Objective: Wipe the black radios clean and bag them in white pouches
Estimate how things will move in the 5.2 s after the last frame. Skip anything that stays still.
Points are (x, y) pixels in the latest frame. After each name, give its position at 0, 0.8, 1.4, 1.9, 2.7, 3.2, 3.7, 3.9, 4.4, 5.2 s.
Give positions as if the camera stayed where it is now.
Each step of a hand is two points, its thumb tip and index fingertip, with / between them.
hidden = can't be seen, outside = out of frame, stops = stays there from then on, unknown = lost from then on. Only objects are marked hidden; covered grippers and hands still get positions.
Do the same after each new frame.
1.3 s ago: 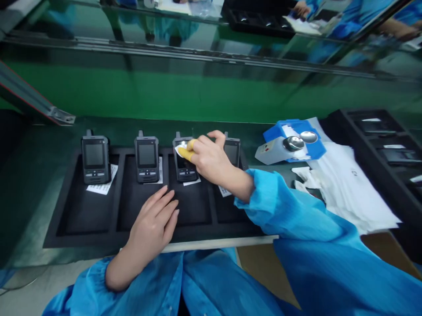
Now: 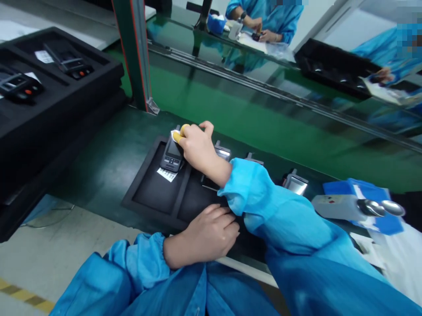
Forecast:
small white wipe: (175, 135) (338, 218) (323, 227) stops
black radio: (295, 184) (295, 184) (295, 184) (295, 184) (295, 184) (295, 184) (295, 184) (295, 184) (296, 194) outside
white pouch: hidden hidden hidden outside (347, 222) (304, 251) (280, 235) (303, 268) (264, 230) (313, 261)
left hand: (239, 232)/(236, 230) (241, 232)/(243, 229) (237, 228)/(252, 226) unknown
right hand: (180, 137)/(178, 145) (357, 241)/(339, 230) outside outside (361, 250)/(335, 244) (311, 231)/(323, 198) (330, 270)/(335, 274) (343, 246)/(346, 250) (305, 173)/(306, 175) unknown

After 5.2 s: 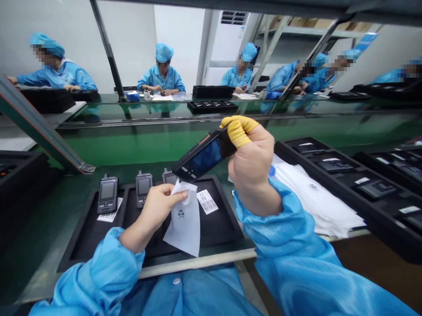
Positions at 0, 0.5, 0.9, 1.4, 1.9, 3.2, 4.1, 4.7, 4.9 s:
black radio: (206, 155) (210, 162) (208, 162) (213, 166) (204, 168) (205, 177) (202, 182) hidden hidden
white pouch: (184, 219) (188, 221) (188, 221) (190, 220) (191, 218) (193, 208) (198, 189) (212, 190) (211, 200)
left hand: (191, 193)/(184, 196) (194, 196)/(187, 200) (195, 195)/(186, 198) (193, 193)/(187, 197) (196, 196)/(191, 199) (204, 195)/(195, 185) (194, 163)/(199, 159) (205, 165)/(190, 150) (208, 197)/(200, 178)
right hand: (233, 117)/(220, 120) (235, 131)/(224, 132) (240, 132)/(229, 131) (245, 136)/(237, 133) (231, 141)/(223, 140) (202, 150)/(201, 151) (206, 164)/(204, 156) (208, 191)/(210, 183) (205, 199)/(212, 188)

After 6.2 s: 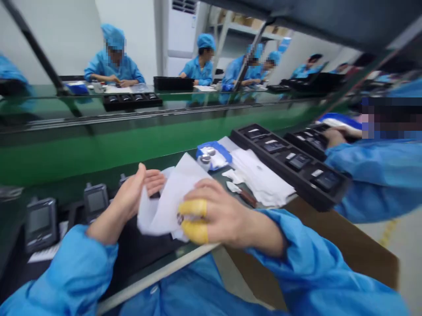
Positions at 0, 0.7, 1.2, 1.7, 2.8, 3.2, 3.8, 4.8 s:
black radio: (128, 186) (128, 186) (140, 191) (146, 174) (164, 121) (165, 132) (138, 141) (143, 159)
white pouch: (173, 198) (115, 240) (106, 243) (110, 236) (125, 213) (129, 212) (133, 209) (136, 209)
left hand: (148, 163)/(163, 176) (104, 216)/(110, 214) (86, 216)/(78, 202) (116, 258)/(129, 271) (125, 186)/(128, 200) (122, 190)/(123, 195) (132, 190)/(125, 196) (132, 188)/(132, 191)
right hand: (193, 218)/(187, 221) (118, 183)/(117, 176) (124, 177)/(124, 179) (135, 153)/(137, 154) (172, 28)/(170, 41) (170, 67)/(166, 64) (141, 70)/(139, 78) (130, 115)/(136, 122)

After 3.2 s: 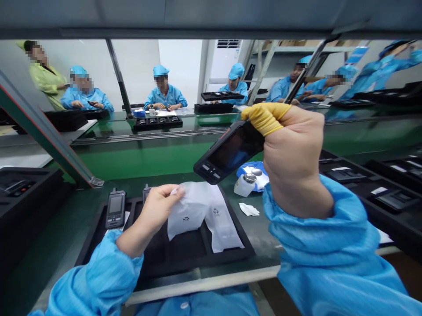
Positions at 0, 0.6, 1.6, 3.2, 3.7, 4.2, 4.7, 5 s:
black radio: (229, 151) (210, 156) (207, 170) hidden hidden hidden hidden hidden
white pouch: hidden hidden hidden hidden hidden (280, 163) (284, 122) (222, 120)
left hand: (191, 190)/(184, 196) (192, 193)/(184, 197) (191, 191)/(188, 194) (178, 180)/(181, 184) (182, 183)/(177, 175) (169, 182)/(167, 179) (185, 185)/(177, 184) (237, 202)/(241, 205)
right hand: (246, 110)/(244, 109) (230, 114)/(224, 117) (213, 139)/(209, 143) (304, 154)/(305, 153) (311, 178)/(315, 178) (276, 168)/(281, 166) (291, 121)/(290, 115) (249, 123)/(232, 115)

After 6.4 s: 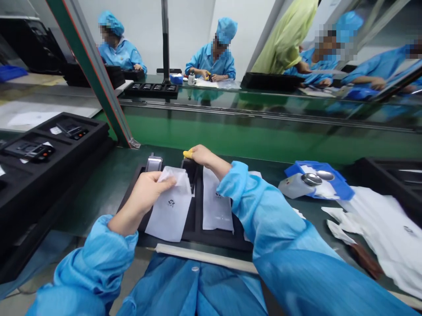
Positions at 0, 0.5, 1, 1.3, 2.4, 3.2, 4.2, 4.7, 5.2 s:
black radio: (189, 169) (227, 140) (229, 153) (233, 154) (236, 158) (226, 175) hidden hidden hidden
white pouch: (170, 205) (186, 205) (195, 208) (198, 206) (205, 205) (211, 188) (188, 191) (181, 192) (181, 192)
white pouch: hidden hidden hidden hidden hidden hidden hidden (400, 223) (402, 173)
left hand: (181, 180)/(174, 184) (197, 179)/(188, 188) (208, 183)/(199, 186) (202, 174)/(193, 189) (209, 176)/(206, 184) (211, 161)/(214, 163) unknown
right hand: (183, 155)/(186, 159) (267, 86)/(238, 100) (252, 114)/(234, 120) (248, 116)/(236, 127) (246, 122)/(235, 131) (221, 152)/(216, 158) outside (421, 231)/outside (420, 185)/(405, 187)

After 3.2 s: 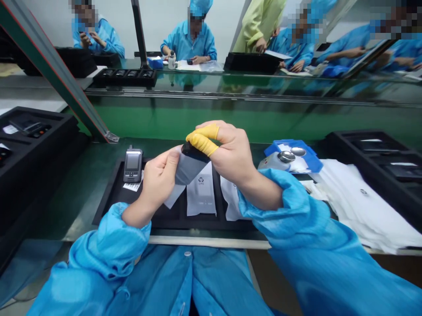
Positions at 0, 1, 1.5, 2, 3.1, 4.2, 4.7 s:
white pouch: (184, 176) (168, 182) (164, 184) stops
white pouch: hidden hidden (356, 186) (354, 141) (150, 192) (134, 137) (63, 186)
right hand: (187, 137)/(185, 144) outside (370, 191)/(379, 193) (367, 151)/(356, 154) (151, 160)/(152, 152) (146, 128)/(154, 115) (153, 166)/(138, 157)

